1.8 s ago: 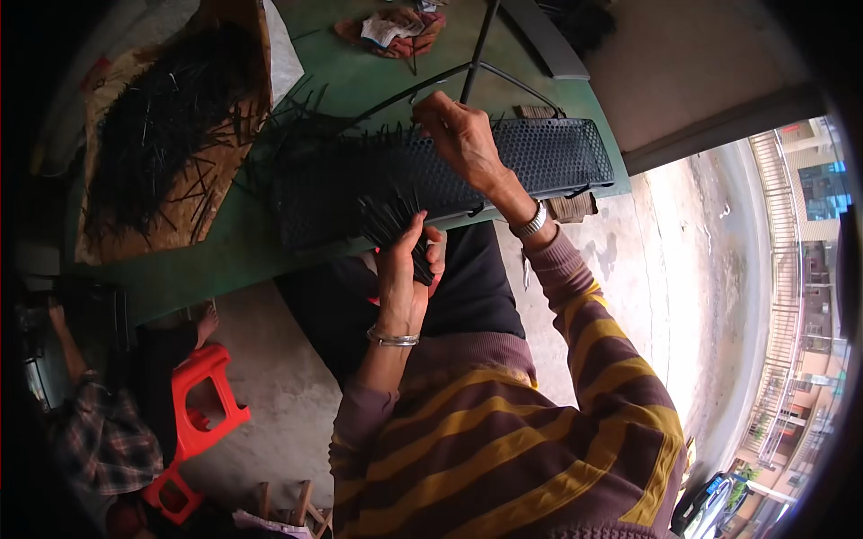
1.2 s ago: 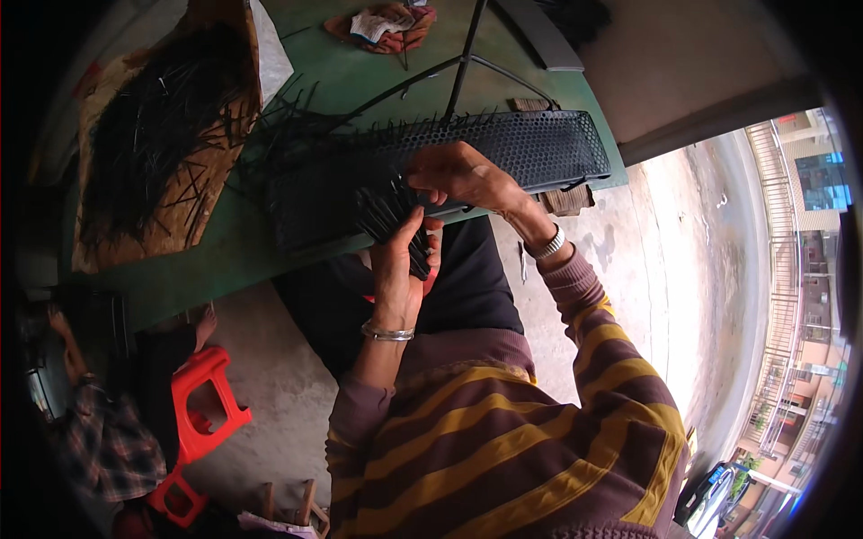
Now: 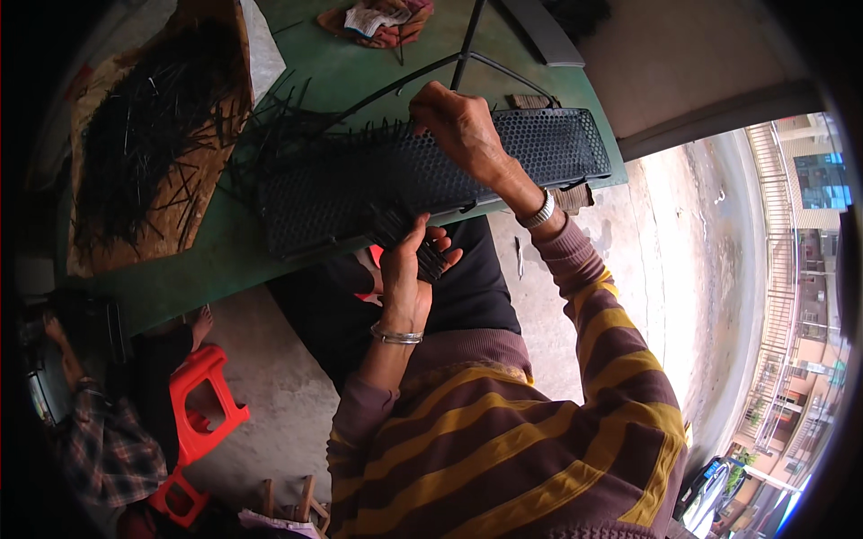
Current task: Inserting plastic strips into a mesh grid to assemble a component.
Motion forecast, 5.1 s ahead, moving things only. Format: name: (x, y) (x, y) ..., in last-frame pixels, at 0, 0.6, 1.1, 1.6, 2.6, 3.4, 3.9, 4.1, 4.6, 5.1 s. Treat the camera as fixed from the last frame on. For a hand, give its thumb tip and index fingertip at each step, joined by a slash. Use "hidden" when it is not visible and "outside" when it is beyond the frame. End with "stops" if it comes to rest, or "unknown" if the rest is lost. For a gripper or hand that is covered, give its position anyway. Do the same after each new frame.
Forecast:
right hand: (420, 111)/(419, 108) (403, 117)/(404, 115) (420, 107)/(423, 106) (404, 115)/(406, 112) (434, 182)/(433, 186) (455, 109)/(458, 107) (448, 113)/(449, 110) (446, 111)/(447, 109) (431, 112)/(431, 111) (428, 100)/(427, 97)

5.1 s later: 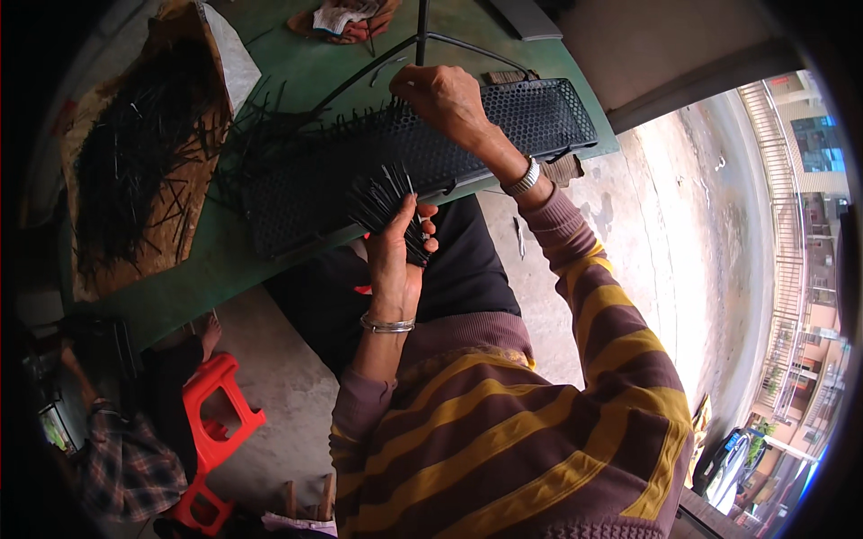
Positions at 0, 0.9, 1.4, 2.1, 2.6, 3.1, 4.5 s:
left hand: (406, 196)/(413, 199) (409, 196)/(414, 197) (415, 191)/(421, 189) (414, 190)/(418, 191) (422, 189)/(428, 191) (417, 191)/(425, 190) (415, 189)/(425, 198)
right hand: (397, 87)/(397, 84) (392, 103)/(392, 94) (416, 165)/(413, 162) (420, 90)/(418, 89) (418, 82)/(415, 82) (413, 95)/(420, 86) (444, 89)/(442, 84)

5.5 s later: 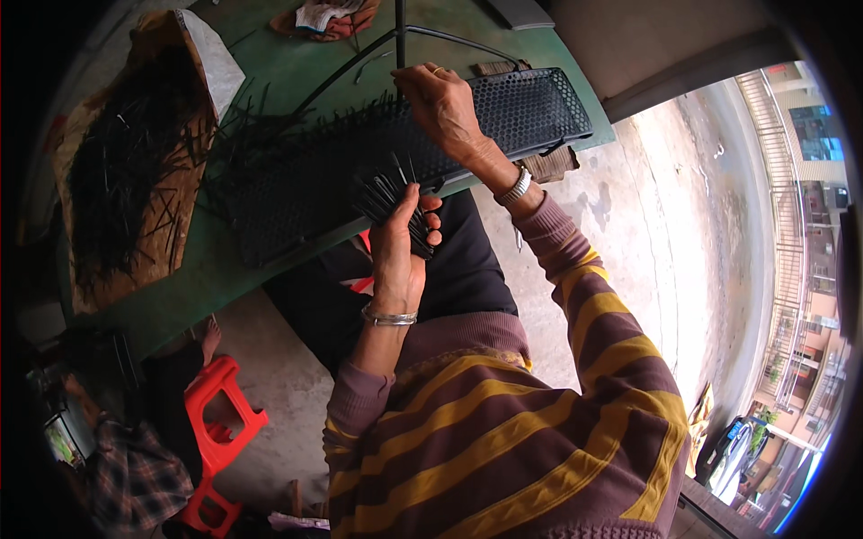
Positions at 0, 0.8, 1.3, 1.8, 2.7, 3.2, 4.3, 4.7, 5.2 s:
right hand: (403, 84)/(395, 75) (411, 101)/(406, 86) (448, 89)/(452, 82) (419, 90)/(421, 88) (408, 78)/(412, 73) (420, 83)/(419, 79) (414, 96)/(413, 90) (431, 139)/(424, 134) (443, 85)/(445, 77)

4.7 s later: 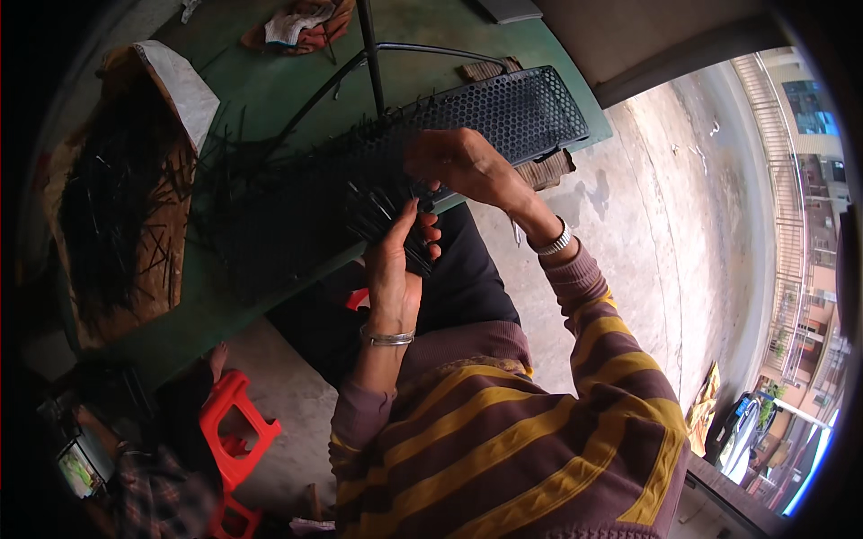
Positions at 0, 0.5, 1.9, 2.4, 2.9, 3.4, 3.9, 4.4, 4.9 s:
bundle of black plastic strips: (387, 224) (395, 229) (403, 229) (398, 224) (400, 223) (402, 217) (400, 220) (401, 217) (407, 216)
left hand: (404, 202)/(415, 201) (407, 204)/(418, 200) (416, 202)/(428, 198) (419, 201)/(429, 202) (416, 196)/(426, 190) (418, 196)/(426, 188) (420, 197)/(428, 196) (425, 198)/(431, 195) (432, 199)/(436, 198)
right hand: (417, 161)/(410, 155) (426, 102)/(427, 93) (446, 90)/(440, 84) (421, 122)/(411, 110) (447, 108)/(449, 101) (442, 96)/(442, 94) (442, 97)/(439, 94) (420, 97)/(419, 92) (423, 94)/(425, 93)

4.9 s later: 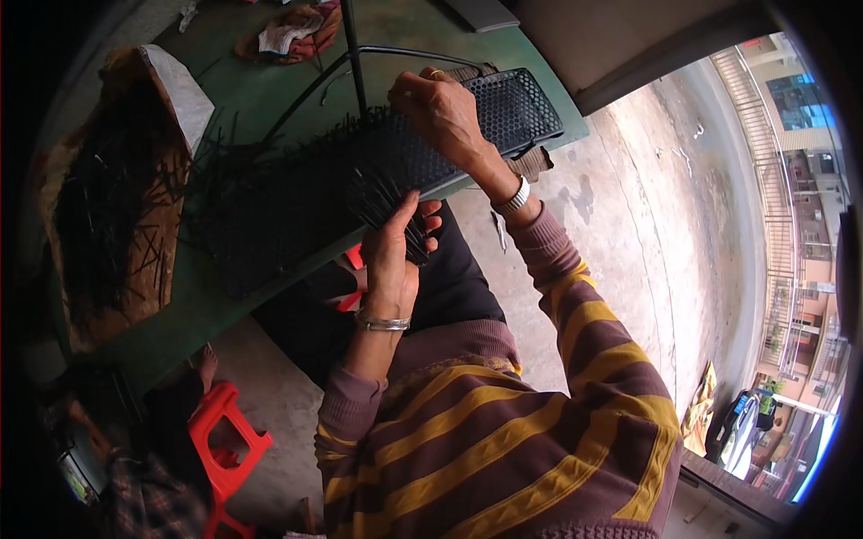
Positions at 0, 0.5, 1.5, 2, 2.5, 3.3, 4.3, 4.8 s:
right hand: (401, 95)/(404, 94) (411, 113)/(410, 105) (420, 90)/(418, 84) (418, 106)/(411, 91) (447, 102)/(445, 95) (421, 102)/(417, 96) (454, 73)/(453, 73) (431, 81)/(431, 80)

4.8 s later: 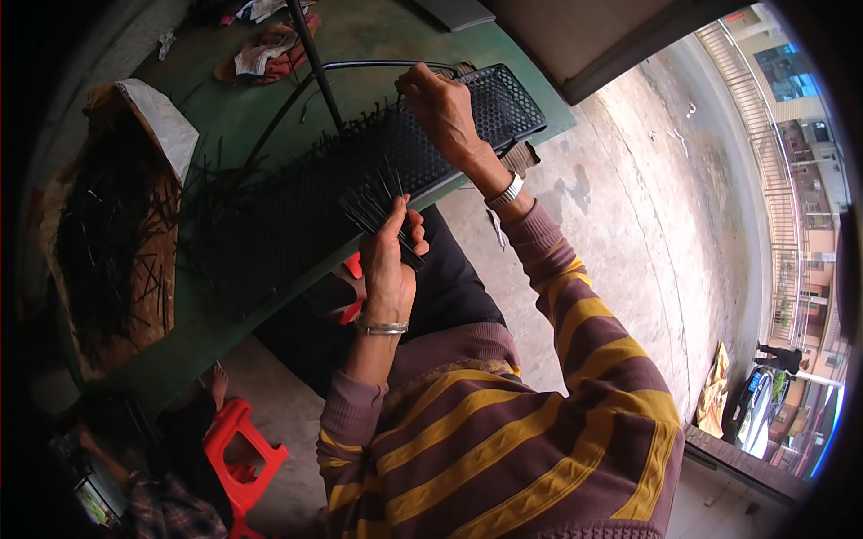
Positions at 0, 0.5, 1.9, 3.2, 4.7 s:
bundle of black plastic strips: (379, 213) (384, 218) (387, 225) (405, 209) (385, 225)
long black mesh grid panel: (369, 178) (369, 178) (369, 178) (373, 178) (334, 201)
left hand: (398, 198)/(408, 197) (404, 197)/(413, 197) (400, 196)/(406, 192) (415, 192)/(423, 190) (404, 198)/(418, 191)
right hand: (407, 88)/(407, 86) (407, 162)/(406, 166) (434, 92)/(431, 87) (512, 87)/(530, 98) (411, 166)/(409, 167)

